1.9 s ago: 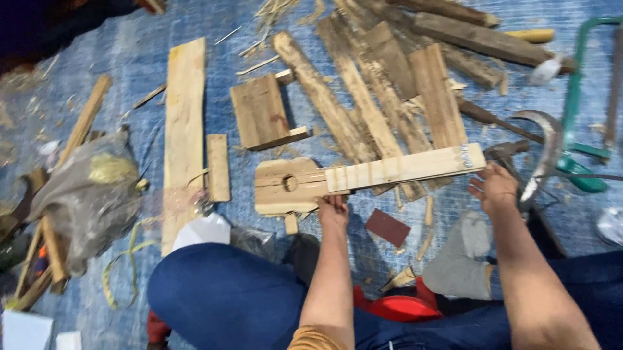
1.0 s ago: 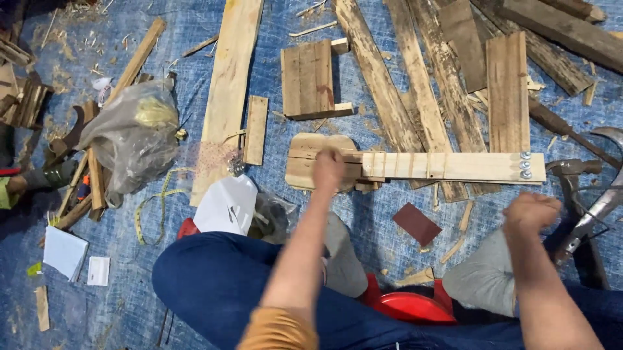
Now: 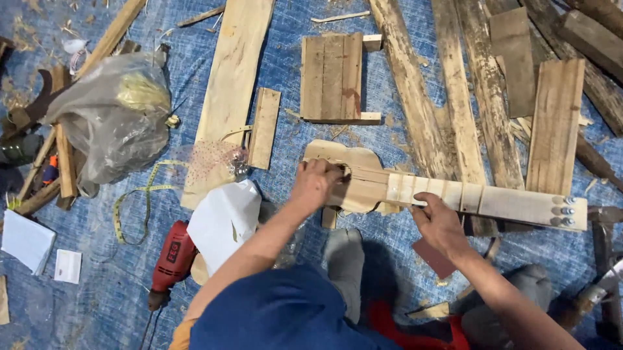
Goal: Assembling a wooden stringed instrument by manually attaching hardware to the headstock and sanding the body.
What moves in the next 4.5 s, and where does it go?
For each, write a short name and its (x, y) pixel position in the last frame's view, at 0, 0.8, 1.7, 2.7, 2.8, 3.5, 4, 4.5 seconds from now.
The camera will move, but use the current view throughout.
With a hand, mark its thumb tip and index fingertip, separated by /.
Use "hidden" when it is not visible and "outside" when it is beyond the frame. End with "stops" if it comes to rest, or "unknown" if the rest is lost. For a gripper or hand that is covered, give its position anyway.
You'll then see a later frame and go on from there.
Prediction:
left hand: (338, 178)/(340, 176) (352, 180)/(356, 169) (354, 182)/(352, 170) (353, 185)/(354, 163) (353, 185)/(353, 162) (355, 187)/(351, 162) stops
right hand: (415, 211)/(416, 199) (387, 197)/(390, 175) (391, 185)/(398, 168) (394, 196)/(401, 170) (395, 196)/(402, 170) (388, 193)/(391, 168) stops

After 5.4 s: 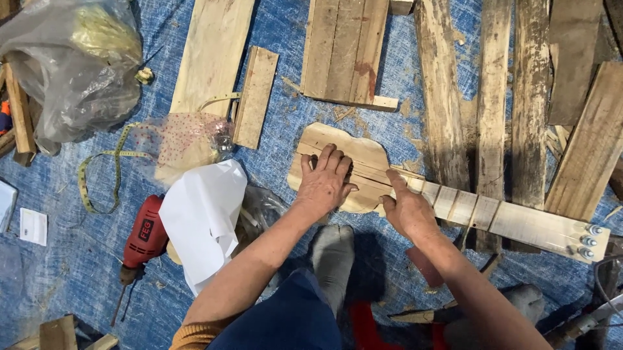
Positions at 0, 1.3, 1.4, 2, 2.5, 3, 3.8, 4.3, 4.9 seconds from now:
left hand: (357, 187)/(347, 157) (356, 189)/(348, 160) (356, 189)/(348, 161) (356, 190)/(347, 160) (357, 190)/(347, 164) (357, 192)/(349, 164) (355, 199)/(348, 164) stops
right hand: (389, 194)/(394, 170) (388, 193)/(393, 169) (387, 194)/(393, 170) (389, 195)/(394, 172) (390, 194)/(395, 172) (386, 204)/(387, 178) (382, 206)/(379, 182) (382, 208)/(380, 183) (382, 208)/(385, 180)

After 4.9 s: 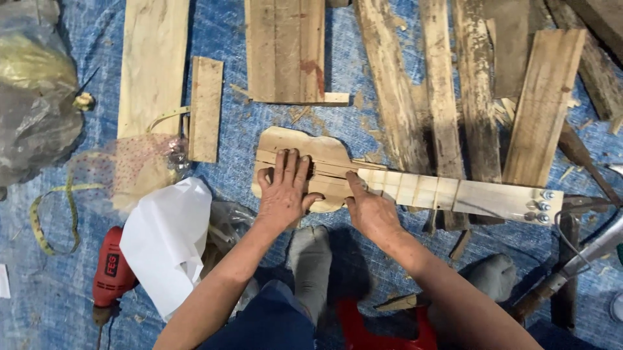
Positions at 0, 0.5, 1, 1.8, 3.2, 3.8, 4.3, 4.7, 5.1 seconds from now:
small handmade wooden guitar: (401, 189) (403, 186) (403, 187) (401, 188) (400, 185) (422, 188) (421, 192) (407, 184) (405, 180)
left hand: (323, 196)/(306, 156) (329, 190)/(317, 154) (329, 172)/(326, 158) (333, 161)/(336, 163) (326, 168)/(334, 161) (326, 168)/(327, 155) (398, 162)/(401, 149) (479, 174)/(480, 169) (517, 194)/(520, 185)
right hand: (350, 201)/(350, 172) (366, 197)/(365, 173) (410, 176)/(408, 172) (411, 175)/(411, 172) (402, 170)/(400, 166) (529, 195)/(527, 191) (539, 192)/(535, 186) (557, 185)/(556, 174) (549, 189)/(547, 174)

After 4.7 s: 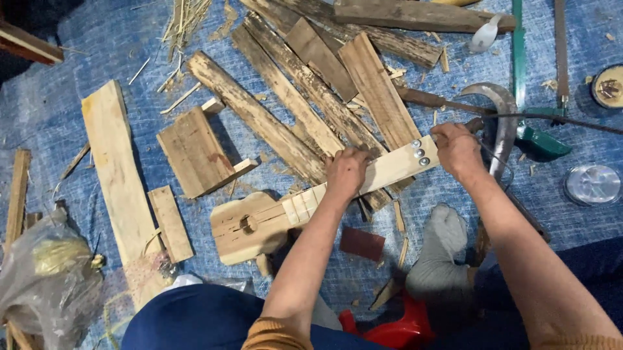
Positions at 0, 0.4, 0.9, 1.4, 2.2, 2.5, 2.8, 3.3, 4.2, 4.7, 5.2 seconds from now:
left hand: (369, 163)/(371, 158) (405, 162)/(405, 155) (403, 149)/(402, 147) (410, 160)/(410, 158) (404, 156)/(403, 154) (408, 156)/(408, 152) (408, 160)/(407, 156) (405, 157)/(406, 156) (411, 156)/(411, 153) (406, 155)/(407, 154) (404, 155)/(405, 153)
right hand: (436, 138)/(432, 131) (434, 145)/(428, 134) (431, 151)/(426, 136) (440, 148)/(434, 138) (442, 150)/(436, 141) (429, 152)/(424, 141) (426, 152)/(420, 144) (424, 153)/(421, 147) (426, 150)/(421, 144) (423, 153)/(419, 147) (422, 154)/(420, 147)

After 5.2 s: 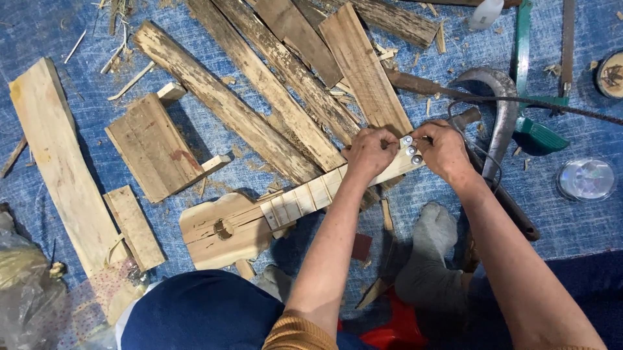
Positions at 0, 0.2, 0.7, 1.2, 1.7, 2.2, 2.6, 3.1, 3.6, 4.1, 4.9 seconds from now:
right hand: (415, 143)/(412, 136) (415, 143)/(412, 136) (415, 143)/(411, 137) (416, 144)/(411, 137) (419, 136)/(411, 129) (428, 122)/(438, 114) (409, 133)/(405, 131) (408, 141)/(403, 133) stops

